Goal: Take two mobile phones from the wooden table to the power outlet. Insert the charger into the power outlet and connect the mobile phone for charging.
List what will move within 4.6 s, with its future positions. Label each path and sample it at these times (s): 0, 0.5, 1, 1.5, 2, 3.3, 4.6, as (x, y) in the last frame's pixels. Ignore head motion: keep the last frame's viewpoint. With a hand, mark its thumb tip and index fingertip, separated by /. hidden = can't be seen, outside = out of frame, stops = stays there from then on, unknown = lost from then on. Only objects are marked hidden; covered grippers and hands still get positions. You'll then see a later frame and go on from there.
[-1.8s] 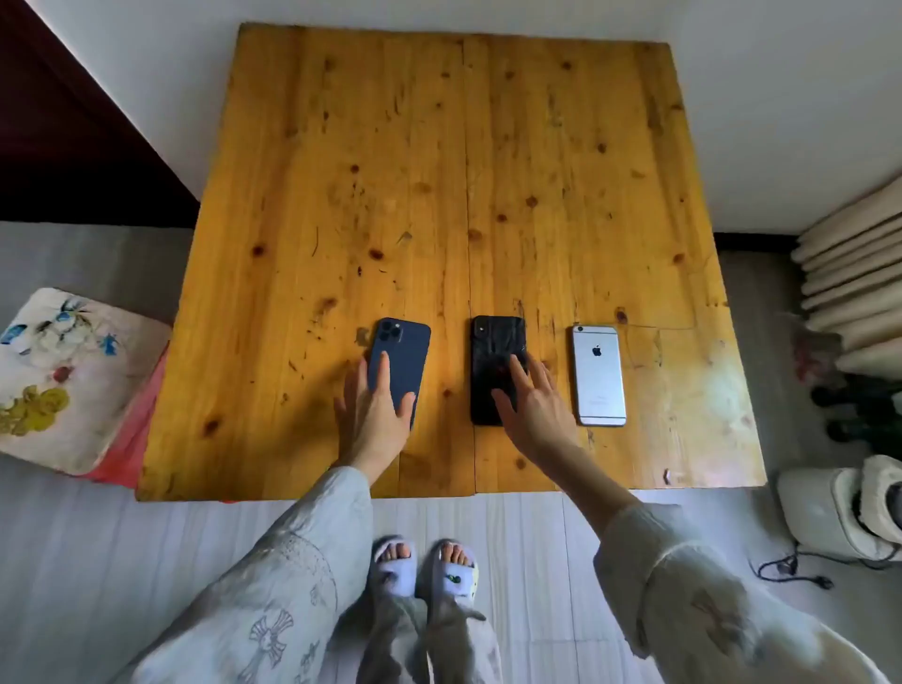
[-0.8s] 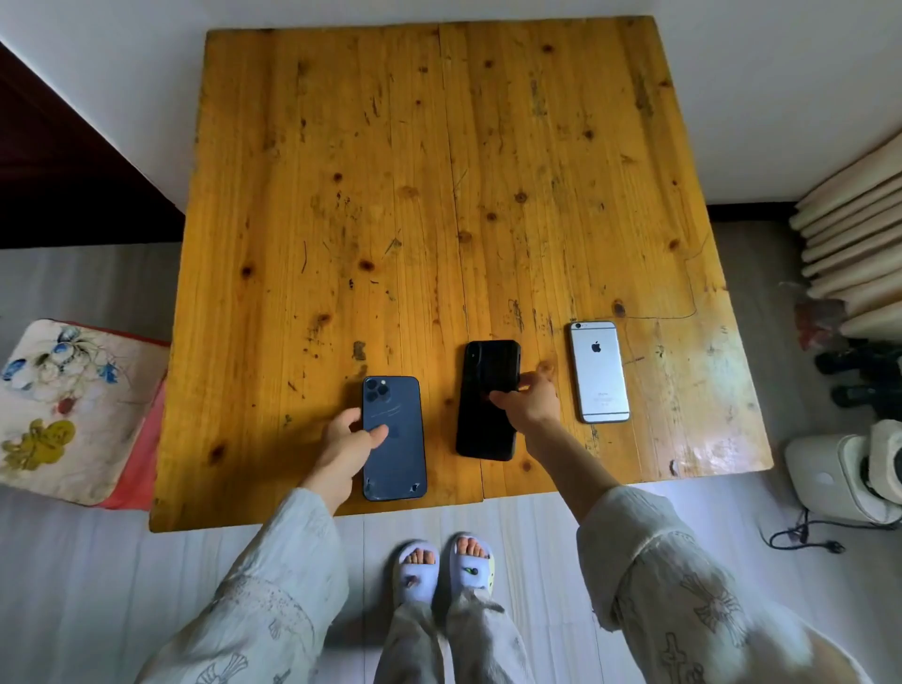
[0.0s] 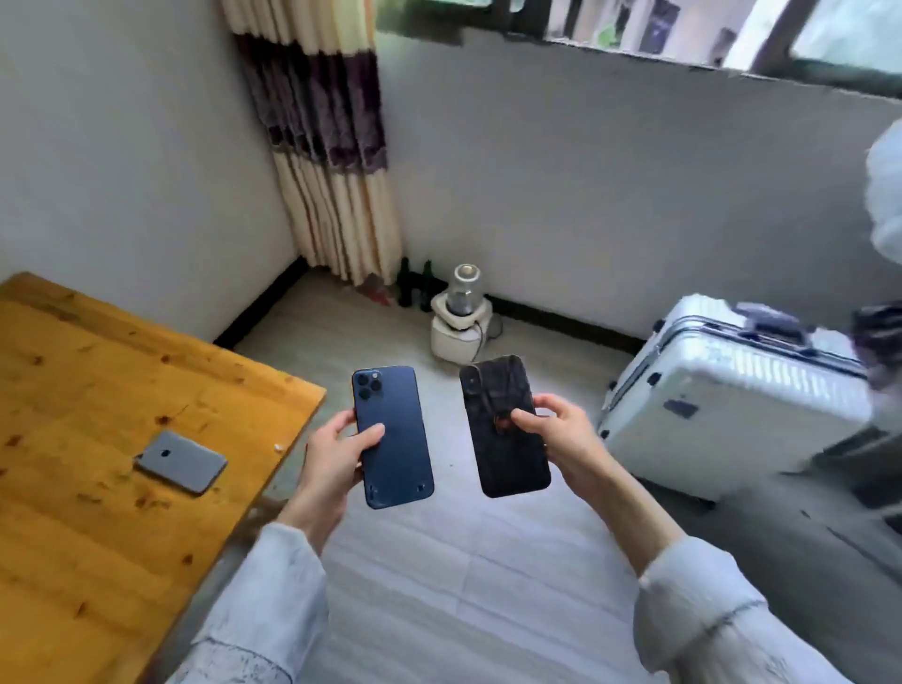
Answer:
blue smartphone: (393, 436) outside outside outside outside outside outside
black smartphone with spider case: (505, 426) outside outside hidden hidden outside outside
left hand: (382, 427)/(372, 405) outside outside outside outside outside outside
right hand: (508, 417)/(511, 409) outside outside unknown

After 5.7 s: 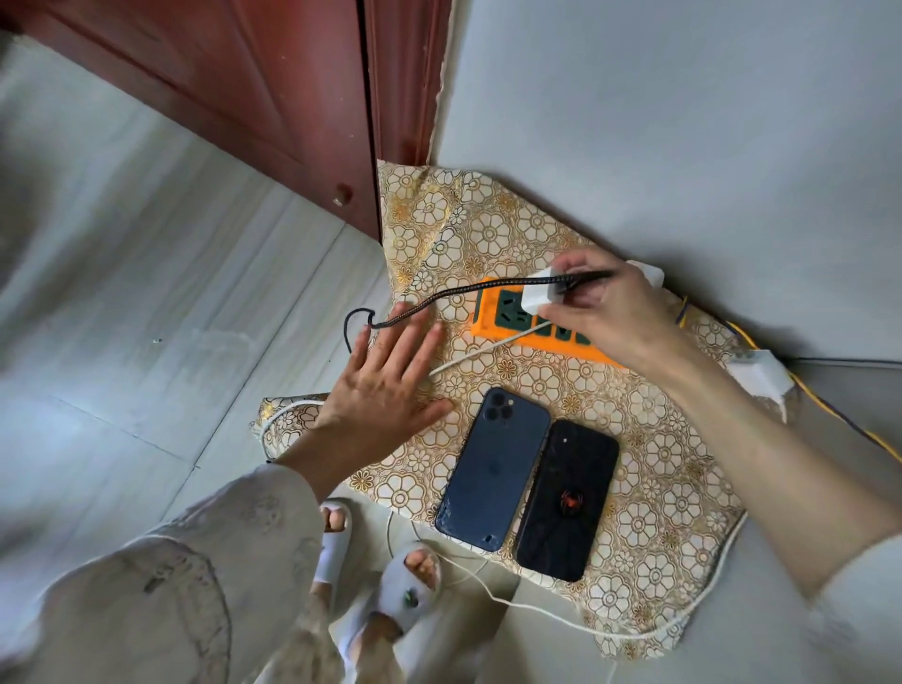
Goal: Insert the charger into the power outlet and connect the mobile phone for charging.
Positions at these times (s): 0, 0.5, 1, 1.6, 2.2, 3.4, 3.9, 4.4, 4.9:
small white charger plug: (541, 292) (548, 309) (530, 308) (529, 309) (526, 319) stops
black multi-head charging cable: (409, 310) (416, 320) (412, 312) (418, 315) (458, 311) (339, 355) (303, 525) hidden hidden
white charging cable: (444, 367) (444, 367) (444, 367) (472, 380) (478, 263) (300, 277) hidden hidden hidden
left hand: (454, 400)/(433, 320) (444, 412)/(442, 351) (405, 408)/(434, 374) (458, 389)/(451, 379) (464, 258)/(462, 257) (310, 383)/(316, 389) (299, 452)/(347, 512) unknown
right hand: (531, 315)/(543, 279) (539, 333)/(542, 290) (524, 325)/(526, 285) (526, 326)/(528, 278) (577, 302)/(581, 289) (406, 334)/(410, 310) (251, 575)/(259, 506) unknown

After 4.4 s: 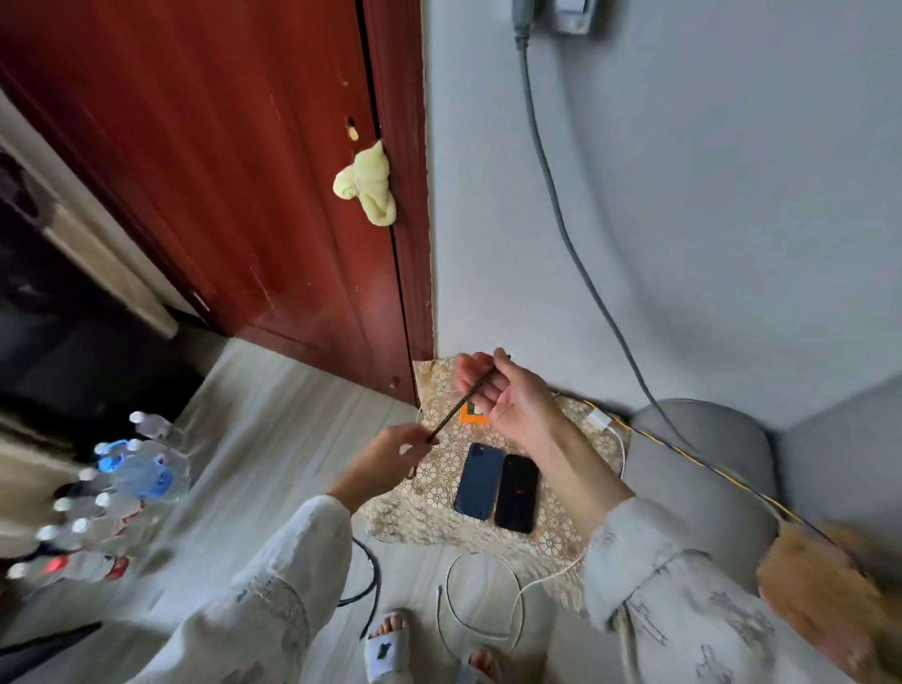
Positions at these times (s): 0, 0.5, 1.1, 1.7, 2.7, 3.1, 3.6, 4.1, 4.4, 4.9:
black multi-head charging cable: (451, 415) (453, 368) (454, 262) (428, 219) (411, 217) (383, 209) (496, 237) (486, 191) (480, 243) (420, 249)
left hand: (425, 446)/(436, 441) (444, 297)/(458, 307) (446, 346)/(471, 354) (341, 20)/(385, 38) (345, 27)/(369, 9) (251, 27)/(262, 1) (453, 250)/(447, 181) (372, 165)/(388, 212) (419, 225)/(440, 278) (342, 225)/(308, 278)
right hand: (493, 351)/(472, 359) (436, 415)/(417, 414) (515, 177)/(495, 180) (461, 335)/(437, 339) (456, 336)/(456, 318) (487, 351)/(479, 355) (560, 221)/(540, 233) (592, 319)/(583, 329) (576, 296)/(563, 302) (580, 355)/(574, 364)

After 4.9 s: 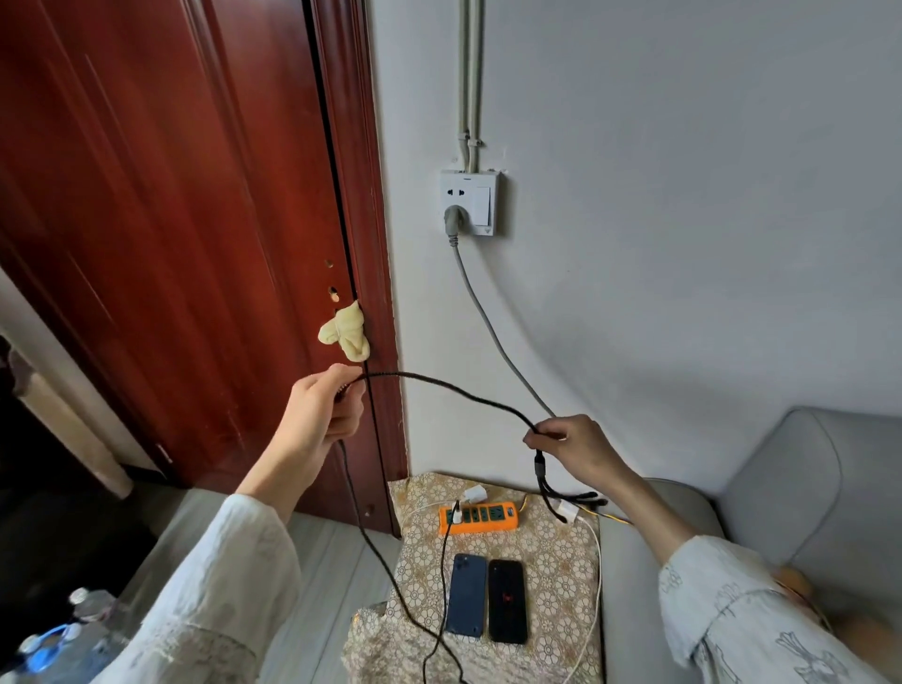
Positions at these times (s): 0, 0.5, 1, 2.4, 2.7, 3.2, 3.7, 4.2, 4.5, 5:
blue smartphone: (467, 595) (467, 595) (467, 595) (467, 595) (467, 595) (467, 595) (466, 587) (465, 588) (466, 589) (490, 562)
black multi-head charging cable: (409, 377) (415, 515) (482, 503) (416, 513) (415, 508) (397, 617) (424, 621) stops
left hand: (361, 367)/(346, 401) (471, 438)/(466, 473) (427, 471)/(443, 490) (440, 404)/(454, 409) (429, 407)/(441, 430) (388, 553)/(397, 553) (387, 625)/(395, 626) (384, 641)/(393, 640) (384, 647)/(393, 645) (410, 585)/(420, 581)
right hand: (525, 439)/(522, 446) (492, 419)/(479, 415) (480, 406)/(470, 403) (449, 371)/(455, 397) (441, 385)/(435, 400) (481, 531)/(475, 540) (454, 590)/(479, 593) (447, 603)/(489, 569) (455, 592)/(481, 587) (494, 563)/(493, 561)

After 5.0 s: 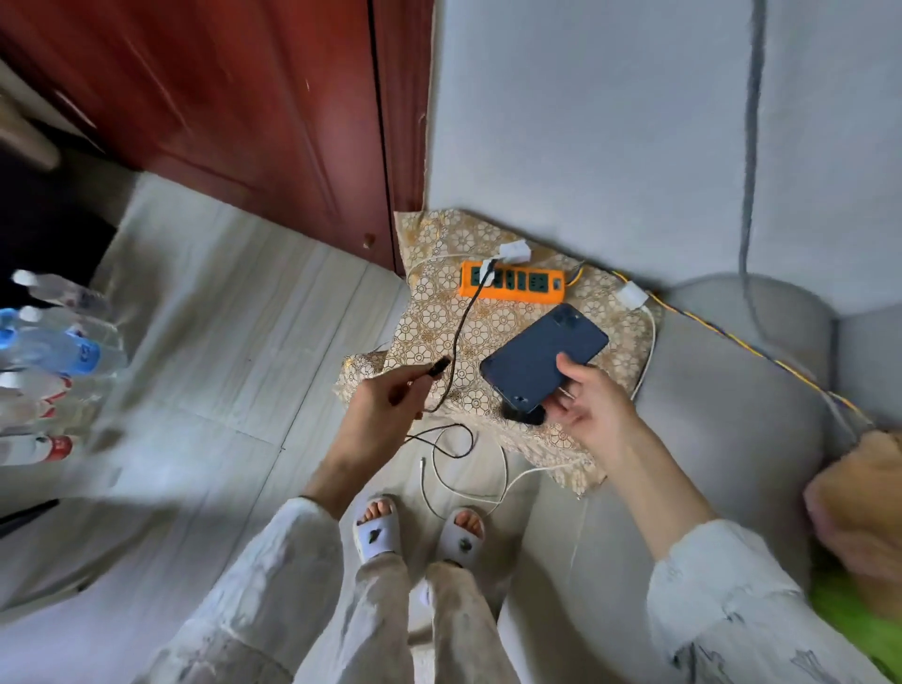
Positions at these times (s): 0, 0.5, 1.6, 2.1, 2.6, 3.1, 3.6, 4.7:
blue smartphone: (544, 357) outside hidden hidden (556, 333) (519, 351) (439, 354) (427, 340)
black multi-head charging cable: (437, 430) hidden hidden hidden (441, 415) (441, 386) (378, 315) (347, 352)
right hand: (550, 359)/(549, 356) outside unknown

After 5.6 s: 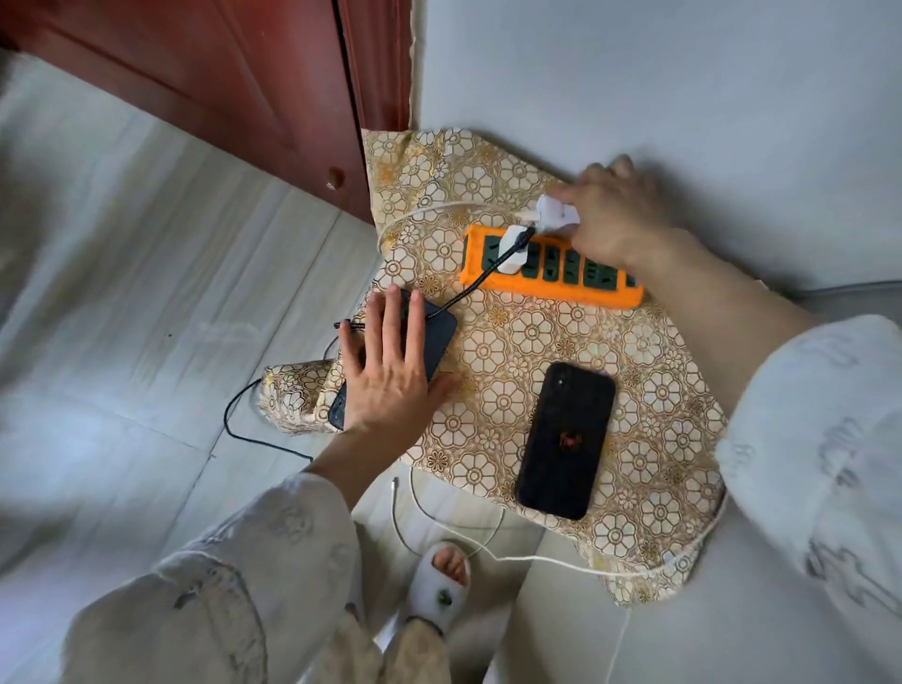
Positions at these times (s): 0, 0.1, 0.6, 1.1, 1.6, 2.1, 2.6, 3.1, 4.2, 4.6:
large white charger plug: (557, 214) (560, 213) (593, 238) (577, 251) (562, 257) (567, 254) (578, 269) stops
white charging cable: (402, 217) (401, 218) (437, 198) (428, 208) (424, 221) (451, 244) (453, 303) (478, 270) hidden hidden
left hand: (460, 368)/(408, 290) (461, 369)/(409, 290) (460, 369)/(410, 288) (460, 369)/(408, 288) (458, 373)/(410, 293) (419, 239)/(424, 239) (551, 180)/(563, 186) (343, 510)/(422, 514) unknown
right hand: (563, 223)/(548, 182) (556, 231)/(553, 195) (577, 260)/(596, 216) (576, 285)/(572, 225) (562, 280)/(560, 227) (561, 285)/(575, 208) (396, 334)/(394, 303) unknown

